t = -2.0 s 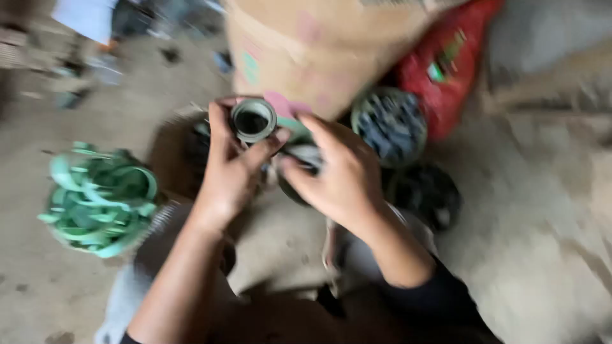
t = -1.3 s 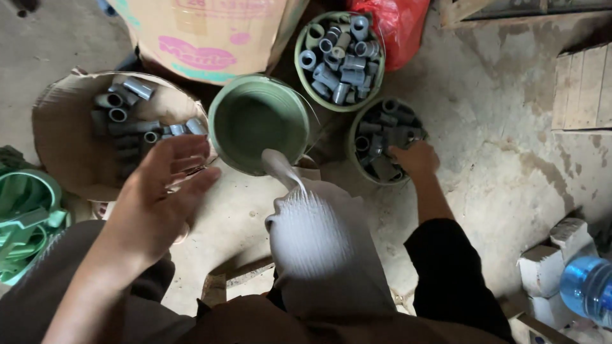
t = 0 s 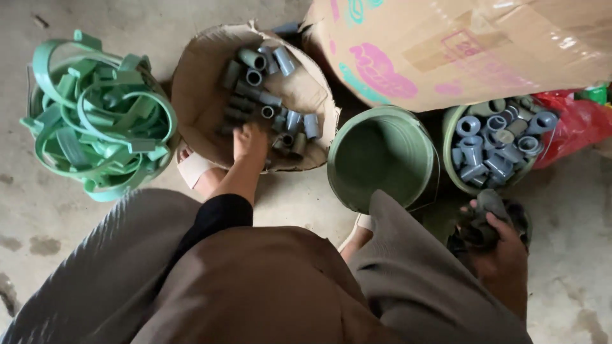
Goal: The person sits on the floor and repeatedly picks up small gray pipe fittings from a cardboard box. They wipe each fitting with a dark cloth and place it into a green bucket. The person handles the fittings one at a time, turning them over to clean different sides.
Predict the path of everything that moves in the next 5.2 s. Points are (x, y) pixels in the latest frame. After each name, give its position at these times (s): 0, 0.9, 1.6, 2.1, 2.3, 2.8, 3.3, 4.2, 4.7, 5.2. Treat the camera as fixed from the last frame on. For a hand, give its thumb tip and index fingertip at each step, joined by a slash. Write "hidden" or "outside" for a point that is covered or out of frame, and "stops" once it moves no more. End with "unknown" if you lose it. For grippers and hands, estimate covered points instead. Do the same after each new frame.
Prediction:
dark gray cloth: (480, 222) (559, 175) (438, 308) (484, 295) outside (514, 280) (474, 232) (509, 296) (504, 287) (508, 285)
gray threaded pipe fitting: hidden (454, 167) (456, 228) (457, 296) outside (497, 294) (330, 113) (405, 244) (489, 251) (498, 267)
left hand: (259, 138)/(261, 133) (448, 154)/(446, 161) outside/(447, 330) outside outside outside (275, 106)/(300, 120) (432, 259)/(411, 171) (510, 283)/(478, 244) (436, 288)/(431, 238)
right hand: (488, 215)/(481, 201) (580, 182)/outside (499, 311)/(457, 216) (409, 303)/(479, 256) outside/(419, 343) (564, 230)/(490, 228) (446, 258)/(451, 264) (488, 327)/(452, 272) (450, 294)/(493, 252) (481, 268)/(477, 292)

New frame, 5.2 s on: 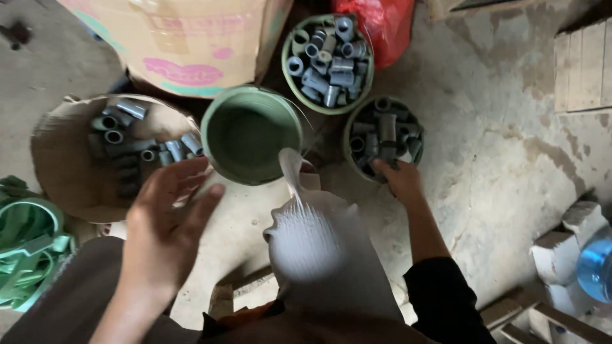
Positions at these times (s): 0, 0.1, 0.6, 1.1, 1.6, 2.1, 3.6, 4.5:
dark gray cloth: (402, 161) (404, 162) (386, 145) (359, 119) (325, 120) (318, 115) (135, 165) (102, 123)
olive-gray pipe fitting: hidden hidden hidden hidden hidden hidden (110, 145) (108, 133)
left hand: (221, 192)/(207, 162) (219, 187)/(209, 164) (226, 190)/(217, 168) (156, 174)/(141, 181) (186, 177)/(186, 176) (159, 150)/(161, 154) (74, 133)/(110, 135) (17, 143)/(96, 105)
right hand: (375, 162)/(388, 181) (387, 160)/(400, 181) (360, 170)/(375, 172) (360, 125)/(343, 99) (325, 108)/(310, 92) (319, 92)/(299, 90) (119, 183)/(105, 181) (79, 167)/(101, 132)

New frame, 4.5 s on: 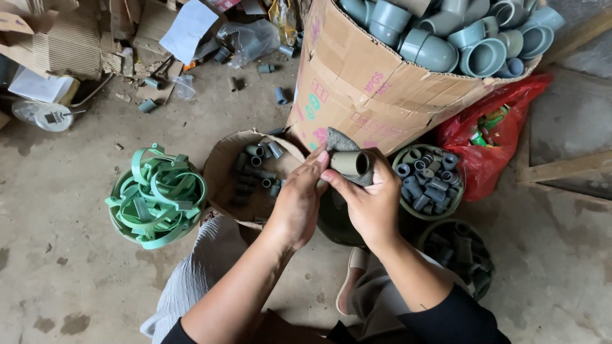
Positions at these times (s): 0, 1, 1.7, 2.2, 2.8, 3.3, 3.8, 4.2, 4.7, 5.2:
dark gray cloth: (348, 158) (357, 165) (333, 181) (338, 153) (359, 201) (434, 216) (454, 188) (435, 196) (411, 191) (395, 169)
olive-gray pipe fitting: (349, 163) (345, 176) (279, 139) (302, 156) (331, 178) hidden hidden hidden hidden hidden
olive-gray pipe fitting: hidden hidden hidden hidden hidden hidden (287, 206) (287, 206) (287, 206) (353, 164)
left hand: (327, 151)/(342, 148) (328, 164)/(347, 157) (294, 129)/(260, 128) (335, 173)/(328, 150) (340, 189)/(331, 163) (341, 235)/(339, 192) (348, 256)/(345, 236) (306, 220)/(307, 221) (276, 214)/(277, 213) (345, 162)/(348, 166)
right hand: (322, 173)/(341, 162) (369, 125)/(354, 157) (322, 184)/(330, 183) (346, 167)/(332, 148) (341, 174)/(337, 177) (421, 201)/(443, 209) (455, 163)/(450, 162) (427, 201)/(427, 194) (411, 193)/(399, 181) (403, 176)/(405, 153)

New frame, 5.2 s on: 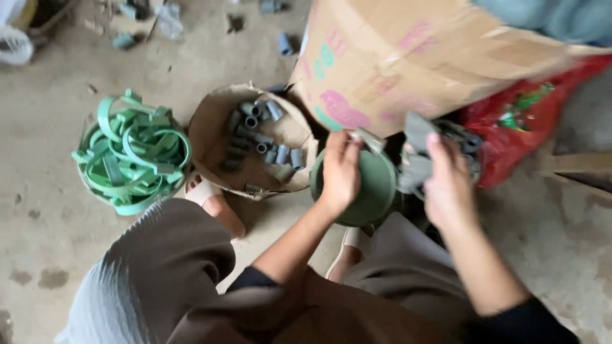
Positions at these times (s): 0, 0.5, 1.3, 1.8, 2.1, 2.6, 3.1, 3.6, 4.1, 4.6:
dark gray cloth: (418, 153) (382, 187) (368, 185) (420, 243) (398, 148) (379, 158) (340, 171) (405, 184) (479, 280) (512, 265)
olive-gray pipe fitting: (367, 140) (378, 176) (343, 169) (392, 200) (353, 140) (338, 150) (325, 154) (396, 174) hidden hidden
left hand: (358, 138)/(361, 143) (392, 188)/(387, 185) (351, 190)/(361, 184) (366, 204)/(380, 206) (330, 131)/(342, 130) (360, 170)/(346, 159) (338, 179)/(309, 126) (383, 207)/(369, 130) (326, 238)/(330, 201) (333, 248)/(329, 222)
right hand: (426, 162)/(434, 134) (400, 178)/(386, 148) (363, 175)/(351, 141) (394, 161)/(384, 246) (375, 163)/(386, 125) (354, 146)/(358, 148) (330, 171)/(336, 157) (379, 183)/(381, 181) (465, 265)/(473, 276) (524, 250)/(516, 241)

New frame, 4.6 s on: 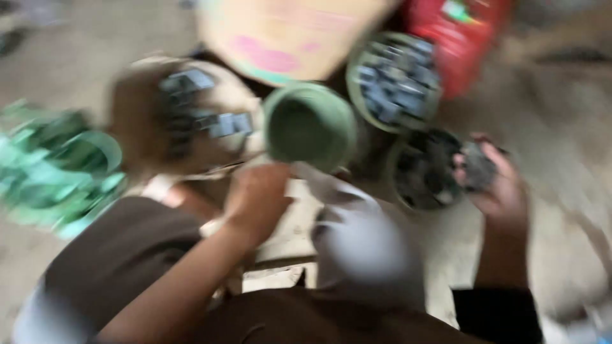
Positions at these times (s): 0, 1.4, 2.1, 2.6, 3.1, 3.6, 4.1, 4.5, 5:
dark gray cloth: (477, 165) (398, 114) (295, 130) (269, 143) (241, 115) (278, 99) (191, 101) (198, 115) (236, 168)
greenish-gray threaded pipe fitting: hidden (229, 70) (248, 118) (228, 101) (210, 86) (238, 85) (175, 93) (187, 102) (207, 116)
left hand: (294, 202)/(282, 177) (220, 77)/(231, 77) (207, 110)/(228, 112) (211, 124)/(212, 117) (233, 111)/(204, 98) (248, 111)/(236, 97) (210, 92)/(198, 69) (182, 78)/(177, 70) (191, 93)/(211, 83)
right hand: (486, 146)/(477, 139) (407, 101)/(384, 92) (275, 71)/(252, 65) (249, 67)/(236, 81) (224, 126)/(217, 62) (258, 56)/(266, 83) (201, 121)/(161, 51) (199, 131)/(178, 74) (205, 114)/(199, 114)

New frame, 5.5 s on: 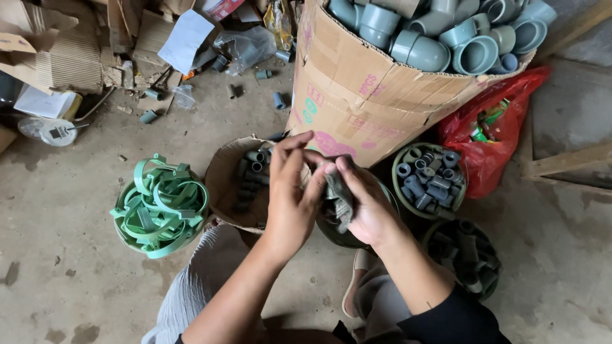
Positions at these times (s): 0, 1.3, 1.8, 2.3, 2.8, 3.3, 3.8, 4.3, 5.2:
dark gray cloth: (338, 196) (352, 176) (362, 168) (363, 171) (348, 159) (393, 173) (399, 223) (480, 286) (316, 183)
greenish-gray threaded pipe fitting: hidden (334, 175) (314, 174) (316, 175) (331, 186) (332, 169) (389, 207) hidden hidden
left hand: (330, 166)/(321, 166) (324, 161)/(330, 174) (302, 154)/(318, 166) (306, 156)/(323, 166) (326, 158)/(336, 178) (353, 181)/(323, 141) (371, 234)/(372, 181) (366, 241)/(369, 213) (306, 182)/(294, 183)
right hand: (341, 154)/(324, 164) (355, 149)/(351, 161) (373, 127)/(363, 148) (373, 130)/(365, 147) (333, 150)/(334, 157) (375, 145)/(379, 146) (393, 208)/(401, 205) (478, 273)/(480, 273) (332, 180)/(345, 139)

